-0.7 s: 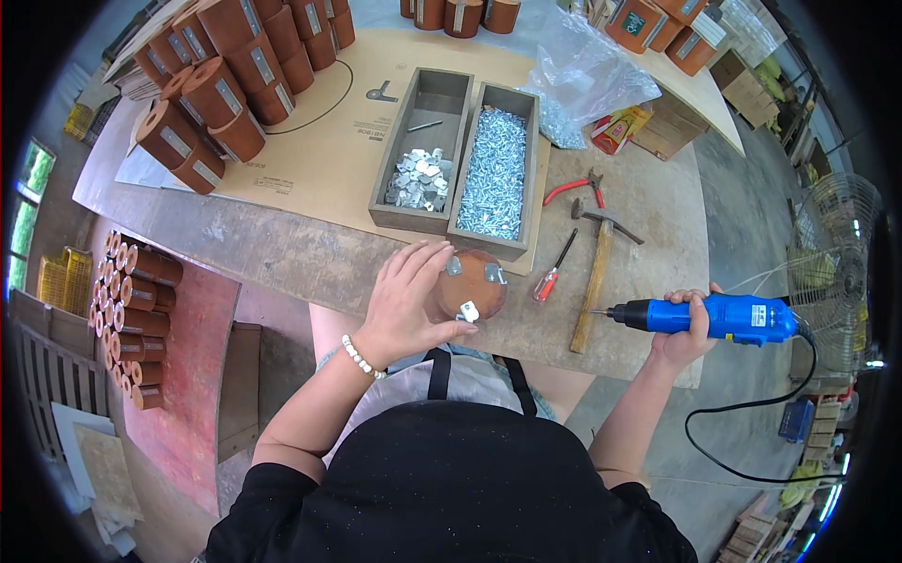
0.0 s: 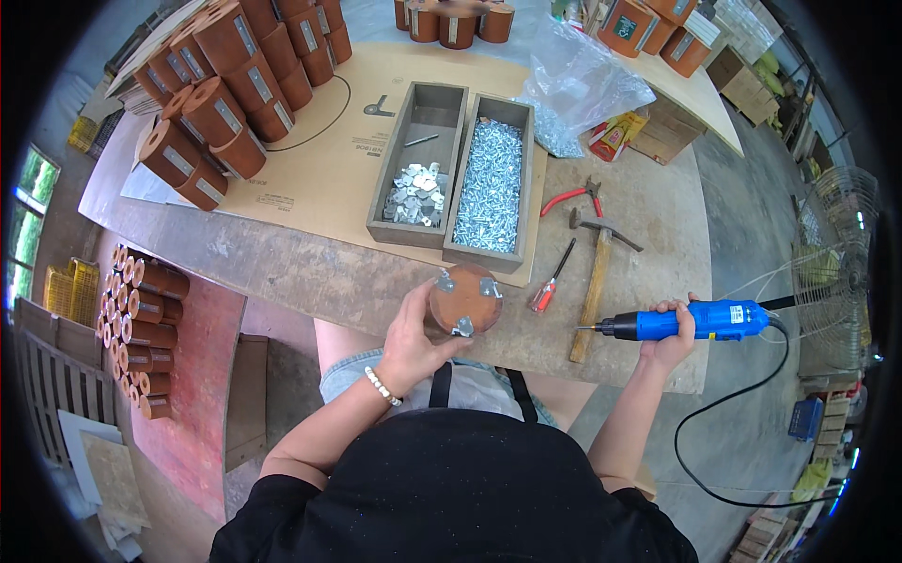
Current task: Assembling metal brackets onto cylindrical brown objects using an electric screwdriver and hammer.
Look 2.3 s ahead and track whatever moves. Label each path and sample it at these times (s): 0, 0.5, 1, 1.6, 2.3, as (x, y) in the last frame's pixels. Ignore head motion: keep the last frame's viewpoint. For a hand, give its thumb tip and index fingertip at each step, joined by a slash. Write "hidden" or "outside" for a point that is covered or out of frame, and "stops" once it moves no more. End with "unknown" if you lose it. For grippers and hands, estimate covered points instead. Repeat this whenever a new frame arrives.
brown cylinder with metal brackets: (465, 301) (400, 91) (414, 48) (427, 32) (427, 22)
blue electric screwdriver: (688, 322) (651, 323) (656, 326) (664, 322) (657, 323)
left hand: (465, 344)/(433, 278) (416, 146)/(368, 86) (424, 62)/(396, 49) (426, 40)/(399, 16) (234, 103)/(177, 116)
right hand: (682, 306)/(693, 292) (670, 310)/(662, 301) (667, 319)/(661, 308) (667, 320)/(660, 308) (670, 307)/(662, 302)

